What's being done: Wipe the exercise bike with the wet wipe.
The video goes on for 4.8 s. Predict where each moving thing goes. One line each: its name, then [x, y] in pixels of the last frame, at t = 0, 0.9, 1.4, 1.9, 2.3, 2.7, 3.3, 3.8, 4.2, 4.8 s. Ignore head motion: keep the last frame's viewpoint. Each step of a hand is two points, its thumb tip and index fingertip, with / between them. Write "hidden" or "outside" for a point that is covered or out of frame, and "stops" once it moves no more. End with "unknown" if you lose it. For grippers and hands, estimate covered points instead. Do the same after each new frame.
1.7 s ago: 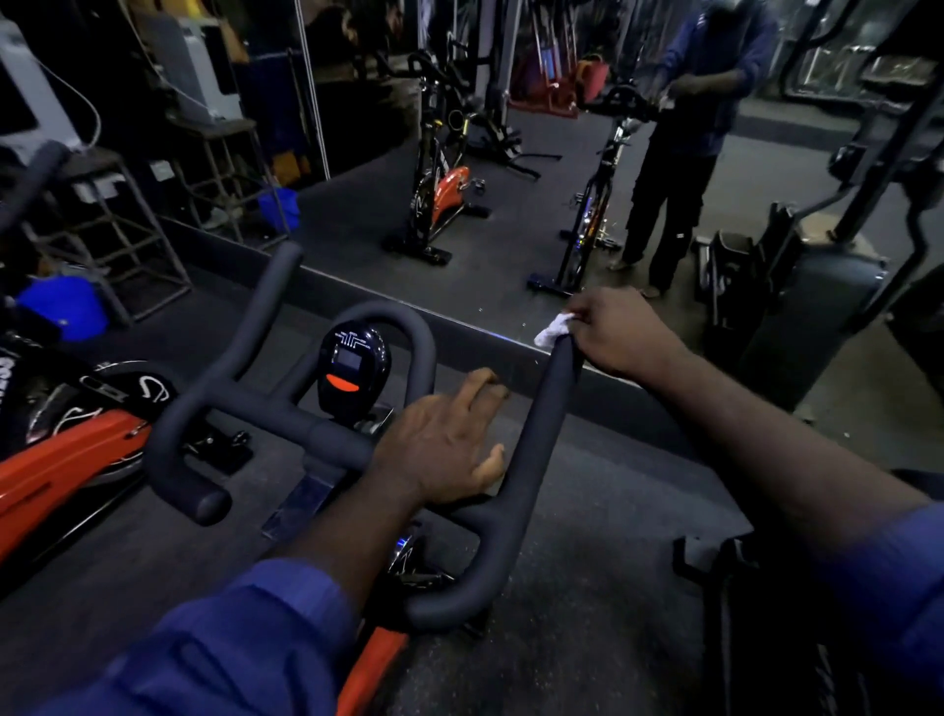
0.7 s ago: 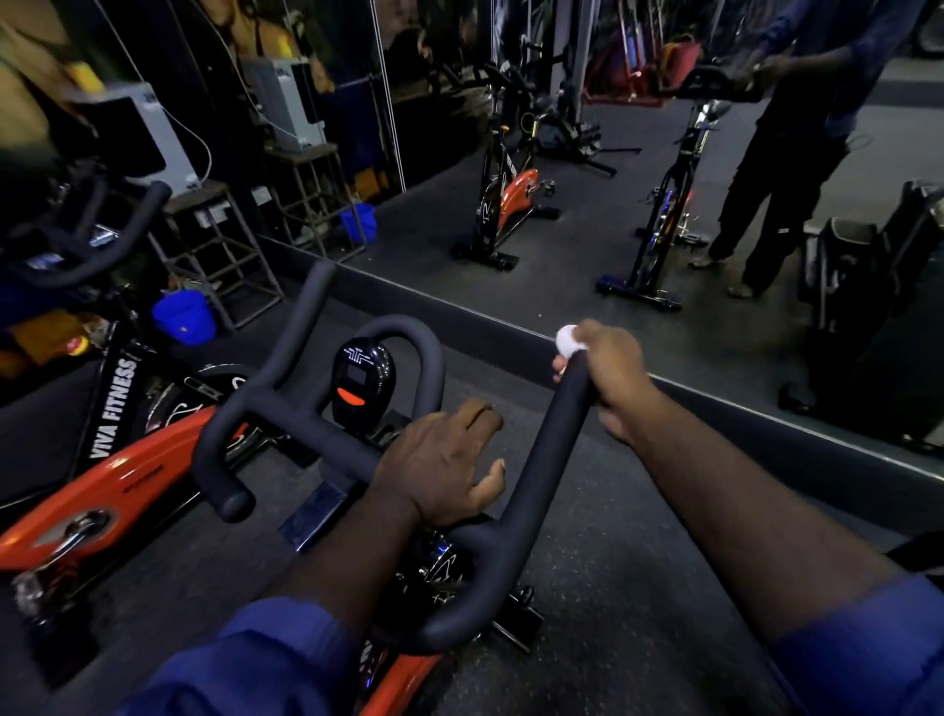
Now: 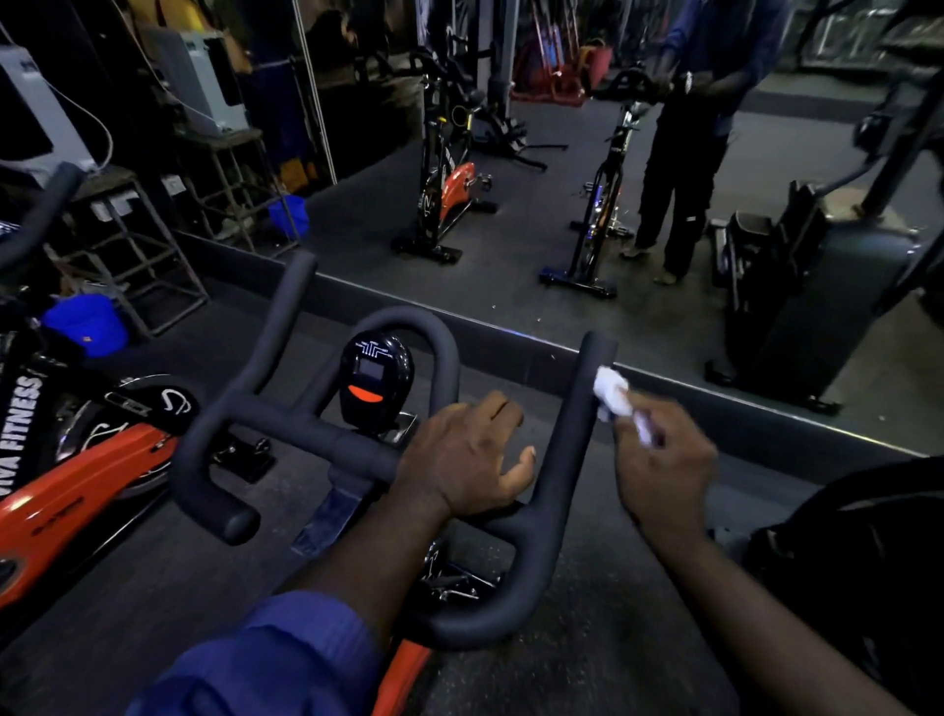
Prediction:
white wet wipe: [615, 394] [581, 348] [552, 454] [580, 440] [607, 417] [597, 446] [417, 324] [389, 314] [377, 318] [416, 331]
left hand: [526, 451]/[506, 429] [506, 452]/[502, 437] [505, 446]/[499, 438] [532, 452]/[501, 444] [532, 448]/[500, 441] [513, 450]/[493, 443] [427, 477]/[426, 451] [427, 477]/[409, 467] stops
right hand: [621, 411]/[617, 402] [583, 387]/[568, 370] [577, 478]/[542, 463] [604, 422]/[589, 413] [593, 425]/[597, 410] [589, 462]/[591, 437] [442, 342]/[420, 326] [396, 329]/[390, 328] [363, 319]/[378, 313] [406, 332]/[396, 324]

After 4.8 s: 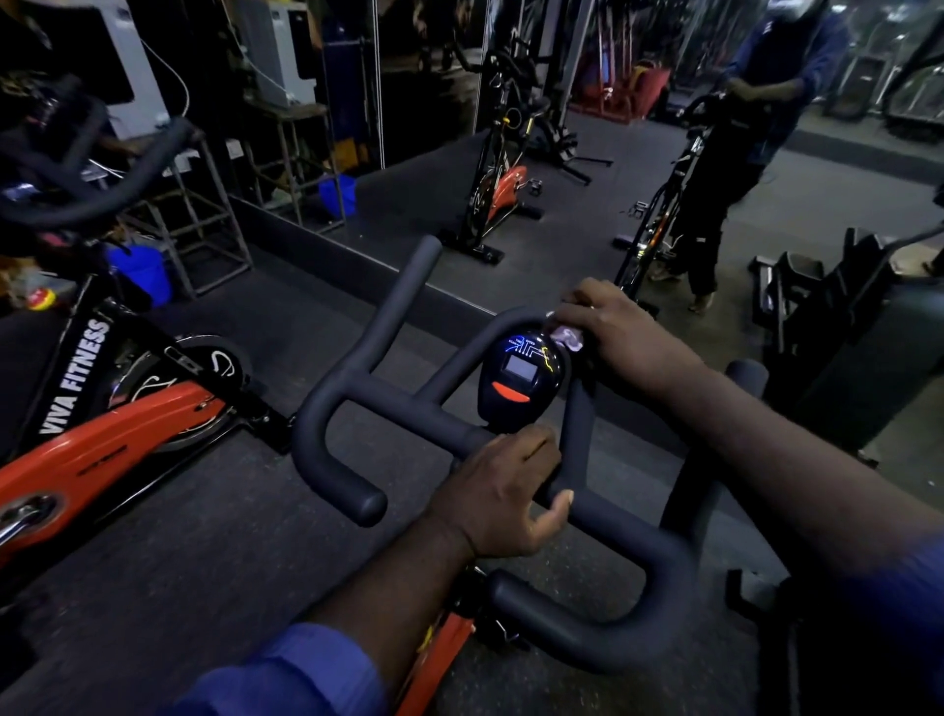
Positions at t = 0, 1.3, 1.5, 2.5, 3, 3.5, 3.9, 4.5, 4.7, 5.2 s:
white wet wipe: [566, 337] [615, 309] [613, 350] [573, 411] [605, 387] [599, 414] [566, 545] outside hidden hidden
left hand: [564, 484]/[547, 470] [564, 484]/[546, 470] [563, 485]/[544, 469] [506, 484]/[494, 490] [539, 499]/[526, 463] [544, 506]/[526, 465] [508, 539]/[511, 503] unknown
right hand: [560, 336]/[542, 326] [594, 327]/[583, 310] [592, 372]/[584, 351] [590, 440]/[559, 415] [611, 391]/[593, 360] [592, 429]/[584, 429] [581, 539]/[561, 531] outside unknown

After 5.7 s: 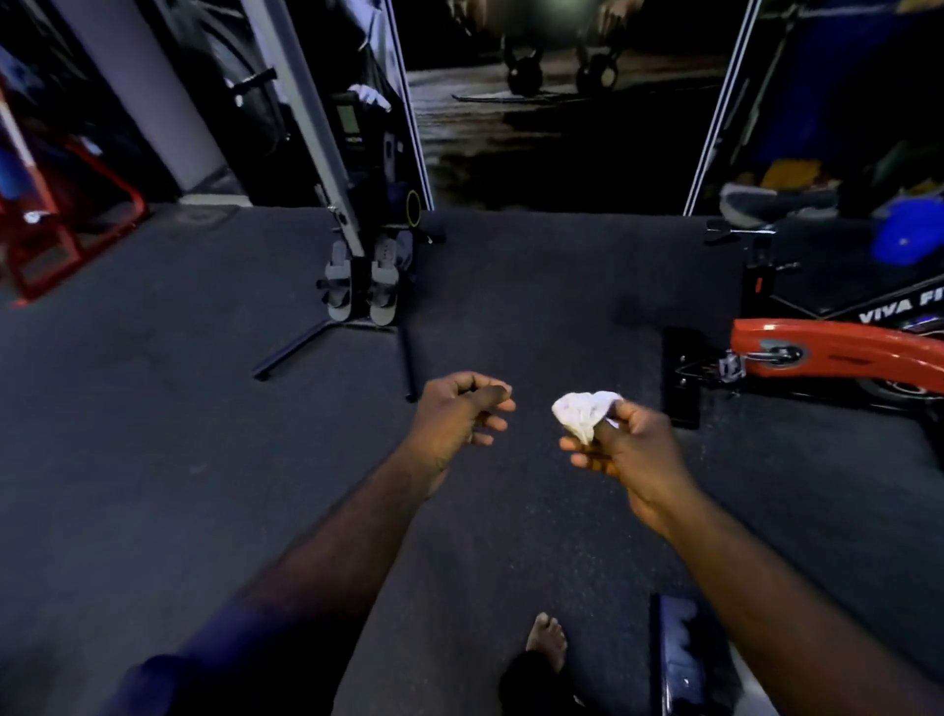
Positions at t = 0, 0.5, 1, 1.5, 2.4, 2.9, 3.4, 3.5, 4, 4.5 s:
white wet wipe: [584, 413] [712, 265] [909, 241] outside outside hidden outside hidden hidden outside
left hand: [506, 380]/[510, 386] [702, 262]/[690, 262] [903, 200]/[884, 210] outside outside outside outside unknown
right hand: [585, 407]/[581, 399] [746, 244]/[721, 258] [922, 242]/[920, 249] outside outside unknown

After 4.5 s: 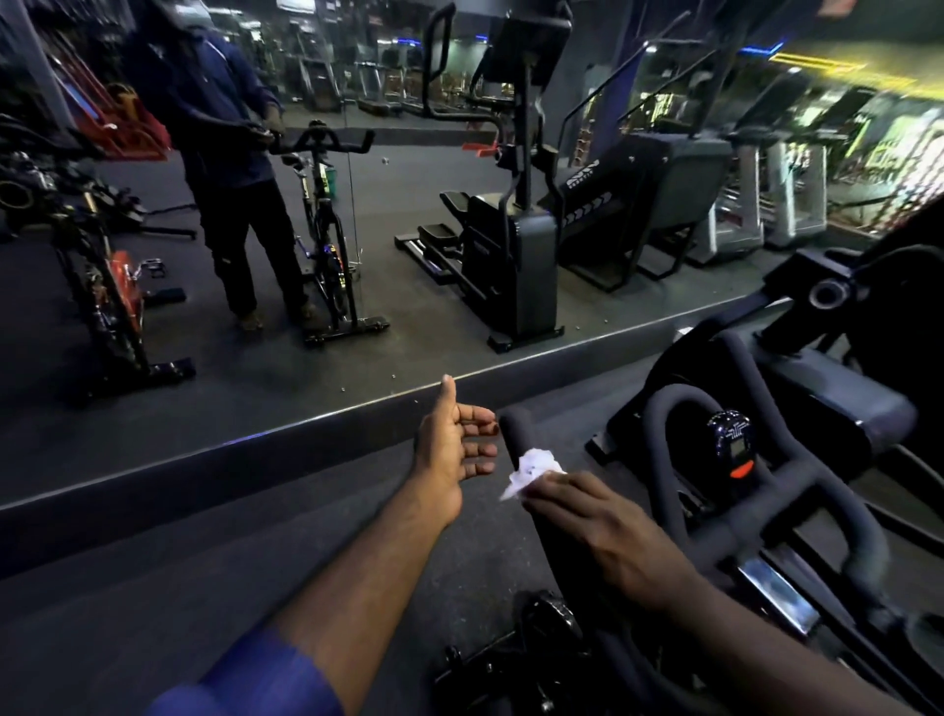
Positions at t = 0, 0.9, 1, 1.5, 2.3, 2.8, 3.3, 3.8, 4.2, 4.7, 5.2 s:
white wet wipe: [531, 471] [544, 441] [573, 489] [561, 471] [526, 440] [563, 455] [538, 426] [560, 463] [576, 456] [582, 513] [560, 487]
left hand: [450, 378]/[494, 419] [504, 376]/[515, 401] [523, 388]/[524, 402] [519, 407]/[530, 407] [520, 419]/[538, 438] [523, 409]/[522, 437] [521, 402]/[518, 427] [516, 402]/[510, 437] [513, 400]/[511, 438] [513, 405]/[515, 436] [516, 410]/[529, 434]
right hand: [555, 524]/[526, 495] [577, 504]/[545, 467] [594, 519]/[570, 486] [562, 486]/[555, 474] [551, 501]/[529, 448] [540, 509]/[508, 485] [558, 443]/[546, 430] [565, 471]/[560, 452] [574, 456]/[579, 462] [581, 506]/[585, 508] [585, 517]/[555, 479]

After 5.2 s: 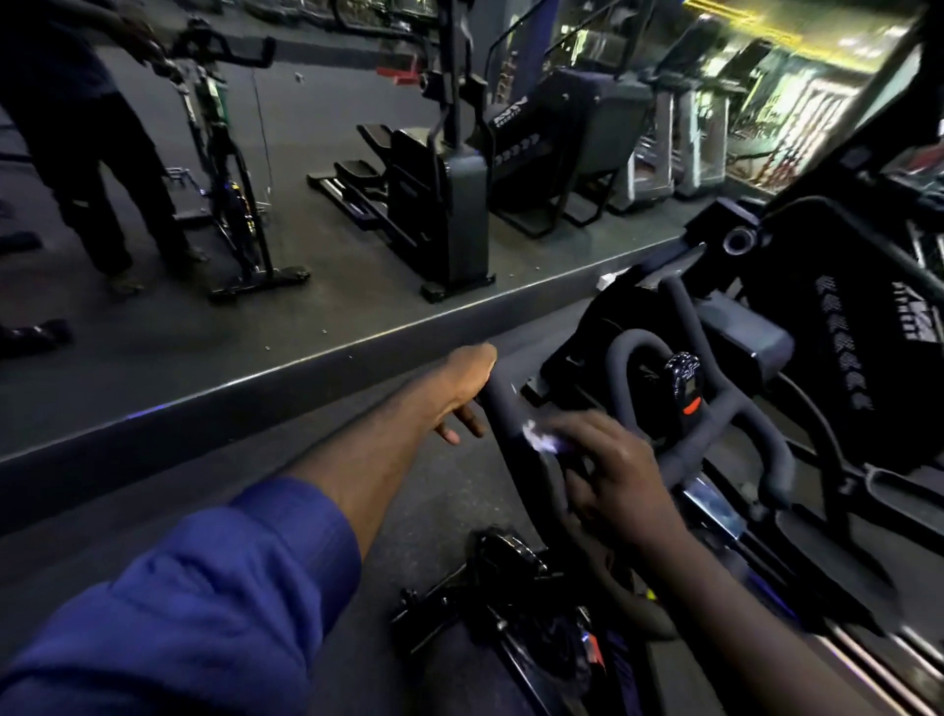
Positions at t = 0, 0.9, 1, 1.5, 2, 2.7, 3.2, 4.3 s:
white wet wipe: [543, 438] [568, 533] [577, 524] [538, 427] [561, 513] [638, 482] [642, 509] [593, 530]
left hand: [485, 363]/[495, 386] [510, 340]/[499, 359] [502, 345]/[499, 366] [508, 349]/[470, 336] [555, 400]/[518, 403] [586, 473]/[561, 457] [625, 494]/[561, 465] [618, 477]/[557, 447]
right hand: [569, 466]/[537, 431] [578, 548]/[555, 526] [602, 521]/[568, 508] [543, 443]/[536, 451] [575, 574]/[555, 539] [643, 514]/[635, 484] [648, 548]/[644, 515] [614, 579]/[594, 547]

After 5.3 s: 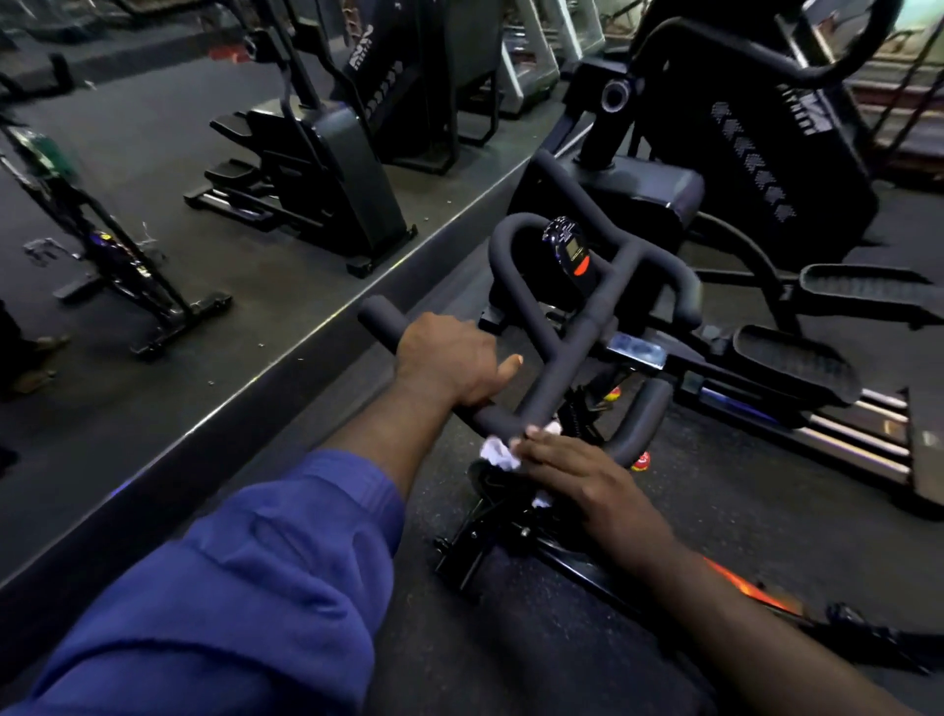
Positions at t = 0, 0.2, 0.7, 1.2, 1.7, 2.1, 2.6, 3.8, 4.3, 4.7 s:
white wet wipe: [509, 453] [577, 433] [635, 391] [651, 380] [669, 370] [640, 443] [588, 413] [489, 218] [483, 233] [498, 230]
left hand: [525, 357]/[475, 352] [529, 357]/[484, 349] [588, 429]/[567, 416] [607, 451]/[565, 424] [596, 441]/[566, 419] [589, 420]/[577, 390] [559, 394]/[566, 384] [474, 177]/[499, 214] [484, 172]/[491, 207] [489, 152]/[513, 196]
right hand: [540, 496]/[522, 467] [599, 477]/[576, 438] [664, 456]/[628, 404] [639, 365]/[632, 397] [672, 400]/[670, 372] [638, 472]/[631, 443] [623, 443]/[607, 421] [486, 260]/[495, 264] [498, 252]/[498, 254] [504, 253]/[497, 252]

